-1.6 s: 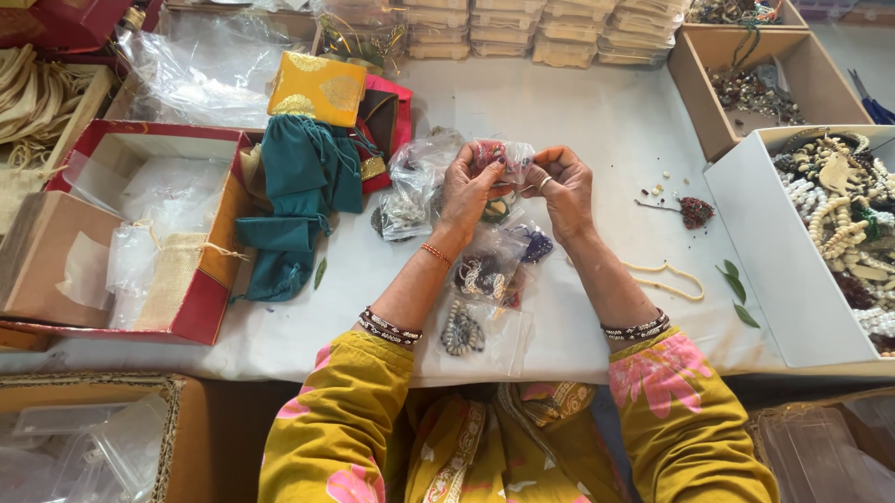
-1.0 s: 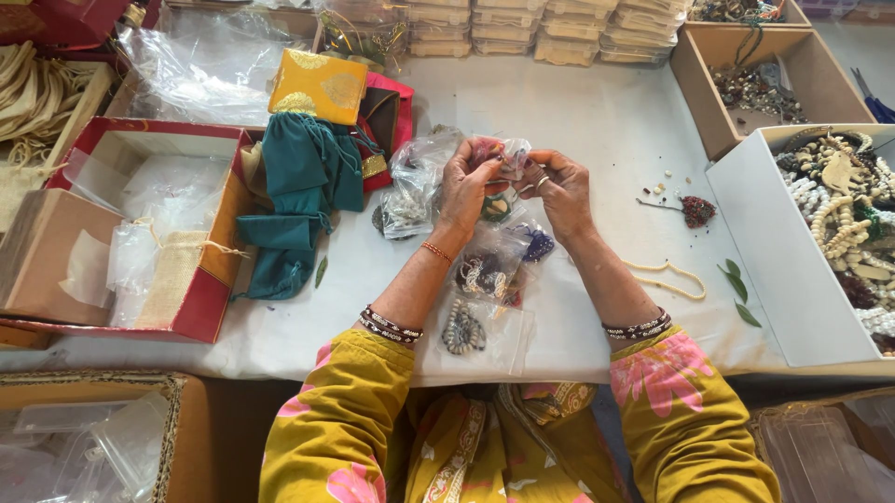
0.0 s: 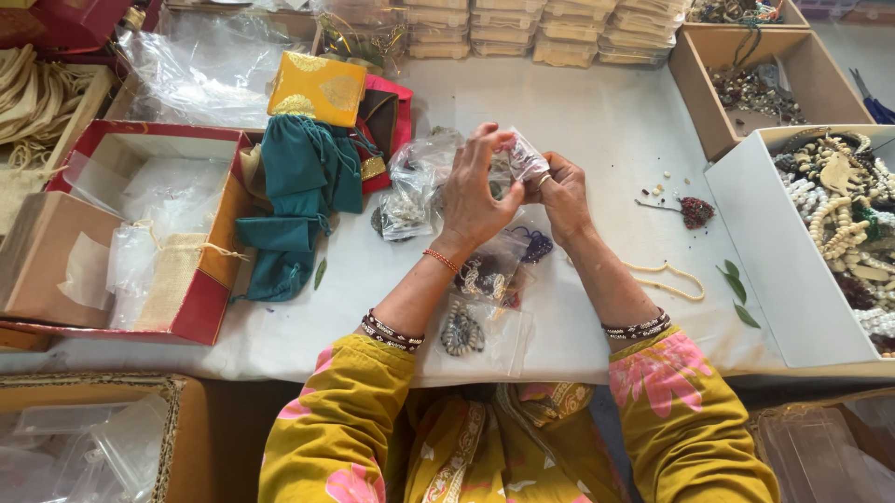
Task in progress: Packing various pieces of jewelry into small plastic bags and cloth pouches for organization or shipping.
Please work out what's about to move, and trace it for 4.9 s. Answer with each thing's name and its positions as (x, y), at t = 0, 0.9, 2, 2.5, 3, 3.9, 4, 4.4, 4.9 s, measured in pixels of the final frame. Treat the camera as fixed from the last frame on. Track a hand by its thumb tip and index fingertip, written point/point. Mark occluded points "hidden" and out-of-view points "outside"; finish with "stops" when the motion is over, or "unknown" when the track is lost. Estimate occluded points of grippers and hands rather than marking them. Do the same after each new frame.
small plastic bag of red beads: (520, 156) (509, 159) (508, 162) (511, 166) (509, 168) (505, 168) (507, 169) (512, 166) (541, 152)
left hand: (518, 180)/(504, 129) (505, 161)/(506, 148) (501, 161)/(514, 144) (502, 164)/(510, 151) (504, 162)/(510, 148) (506, 156)/(513, 155) (505, 154)/(513, 153) (505, 154)/(515, 153) (497, 151)/(500, 131)
right hand: (530, 163)/(524, 170) (517, 172)/(524, 150) (511, 168)/(513, 157) (529, 158)/(535, 155) (519, 170)/(521, 156) (516, 170)/(516, 164) (529, 156)/(524, 157) (525, 161)/(526, 157) (560, 152)/(556, 151)

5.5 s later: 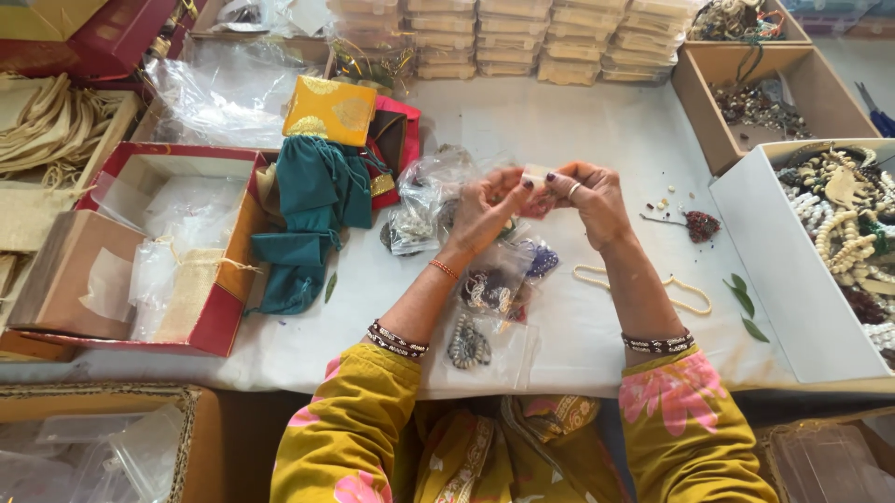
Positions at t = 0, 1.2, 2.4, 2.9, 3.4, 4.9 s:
small plastic bag of red beads: (536, 194) (510, 218) (504, 223) stops
left hand: (522, 185)/(521, 166) (515, 216)/(517, 193) (258, 169)/(256, 153) (187, 197)/(188, 183) (180, 202)/(177, 204) (173, 197)/(179, 192)

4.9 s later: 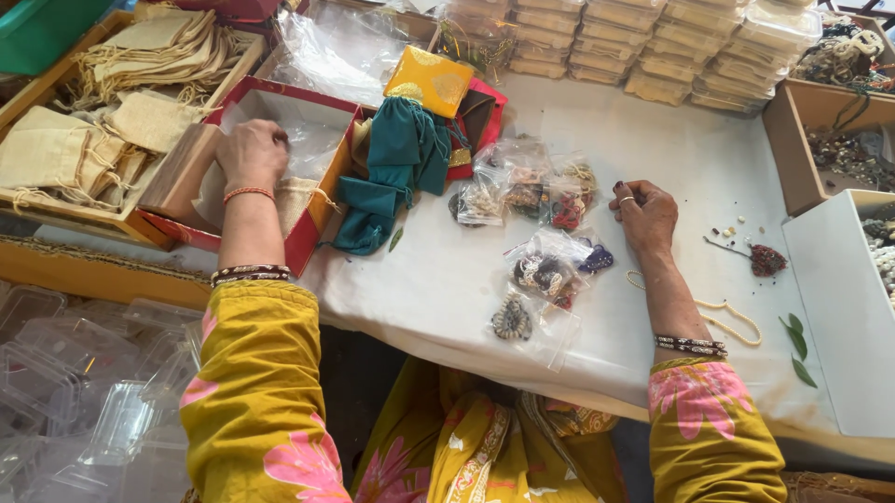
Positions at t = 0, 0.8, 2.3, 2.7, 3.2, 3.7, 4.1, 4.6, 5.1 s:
small clear zip bag: hidden hidden (262, 111) (266, 91) (295, 88) (589, 115) (597, 178) stops
left hand: (278, 134)/(284, 130) (279, 144)/(271, 142) (257, 115)/(255, 119) (230, 83)/(242, 87) (292, 66)/(293, 67) (588, 128)/(583, 123) (589, 172)/(595, 165) (588, 184)/(608, 161) (601, 186)/(596, 169)
right hand: (618, 186)/(615, 192) (617, 187)/(615, 192) (613, 188)/(612, 193) (614, 188)/(611, 193) (608, 188)/(607, 193) (607, 185)/(608, 188) (600, 181)/(591, 179) (597, 186)/(598, 180) (596, 190)/(598, 178)

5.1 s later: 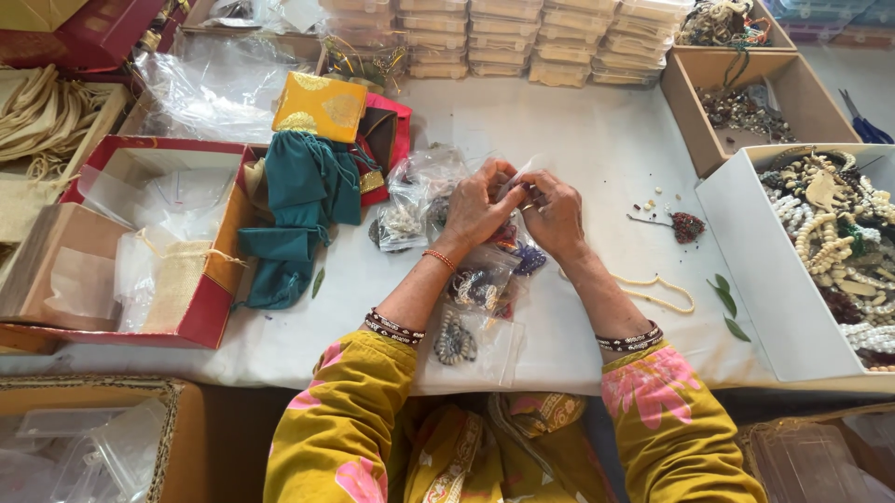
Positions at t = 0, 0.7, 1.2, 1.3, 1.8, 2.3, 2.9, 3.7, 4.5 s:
dark maroon bead necklace: (685, 225) (685, 225) (685, 225) (685, 225) (685, 225) (685, 225) (639, 204) (567, 171) (542, 190)
left hand: (522, 190)/(515, 172) (507, 176)/(504, 172) (503, 173)/(509, 176) (503, 173)/(508, 176) (508, 175)/(510, 177) (511, 176)/(502, 168) (517, 186)/(516, 180) (511, 185)/(500, 176) (508, 184)/(498, 181)
right hand: (519, 193)/(519, 181) (519, 187)/(521, 177) (509, 188)/(519, 179) (508, 188)/(519, 179) (518, 182)/(517, 176) (520, 182)/(520, 177) (670, 211)/(667, 192) (575, 176)/(577, 158) (531, 181)/(534, 167)

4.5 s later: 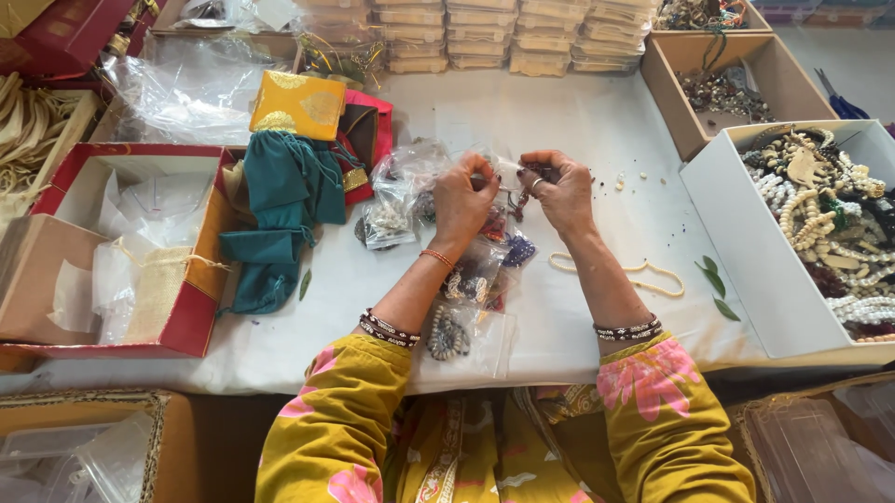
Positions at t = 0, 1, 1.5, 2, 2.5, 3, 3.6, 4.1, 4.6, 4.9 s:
small clear zip bag: (502, 170) (499, 176) (501, 191) (499, 187) (502, 186) (516, 179) (499, 180) (507, 178) (493, 169) (486, 167)
dark maroon bead necklace: (531, 182) (522, 210) (530, 194) (499, 189) (504, 190) (499, 185) (494, 180) (507, 183) (494, 176) (486, 173)
left hand: (497, 178)/(486, 174) (494, 176)/(495, 160) (481, 188)/(495, 163) (501, 202)/(499, 193) (498, 203)/(504, 172) (499, 200)/(513, 171) (488, 182)/(488, 158) (501, 192)/(507, 166) (486, 181)/(487, 151) (489, 175)/(480, 149)
right hand: (519, 173)/(522, 159) (520, 226)/(509, 205) (524, 208)/(515, 193) (503, 187)/(498, 172) (503, 192)/(508, 167) (514, 186)/(527, 172) (504, 190)/(507, 162) (509, 181)/(525, 159) (511, 184)/(512, 164) (494, 200)/(495, 170)

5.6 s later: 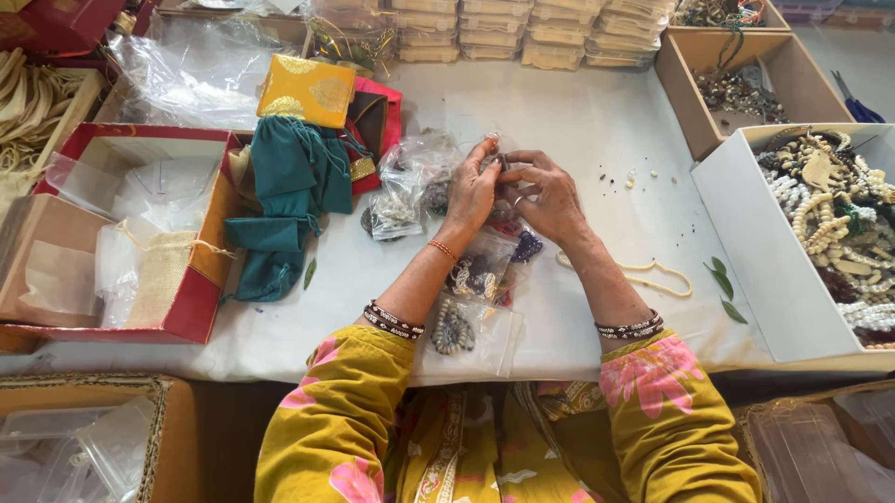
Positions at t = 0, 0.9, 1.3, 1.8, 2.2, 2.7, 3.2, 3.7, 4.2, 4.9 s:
small clear zip bag: (498, 159) (517, 172) (516, 170) (511, 168) (514, 161) (539, 145) (523, 166) (508, 168) (522, 154) (503, 149)
dark maroon bead necklace: (501, 168) hidden hidden (513, 179) (518, 175) (534, 170) (535, 187) (512, 192) (537, 175) (519, 159)
left hand: (493, 161)/(493, 135) (509, 174)/(513, 161) (508, 179)/(514, 158) (492, 166)/(499, 143) (490, 159)/(498, 147) (525, 178)/(522, 156) (515, 157)/(519, 154) (493, 143)/(502, 144) (522, 180)/(511, 142) (518, 177)/(503, 138)
right hand: (506, 193)/(496, 173) (515, 178)/(530, 161) (523, 173)/(533, 157) (537, 155)/(536, 148) (527, 177)/(523, 159) (547, 144)/(537, 144) (553, 142)/(547, 151) (512, 175)/(508, 168) (554, 138)/(553, 130) (530, 158)/(529, 153)

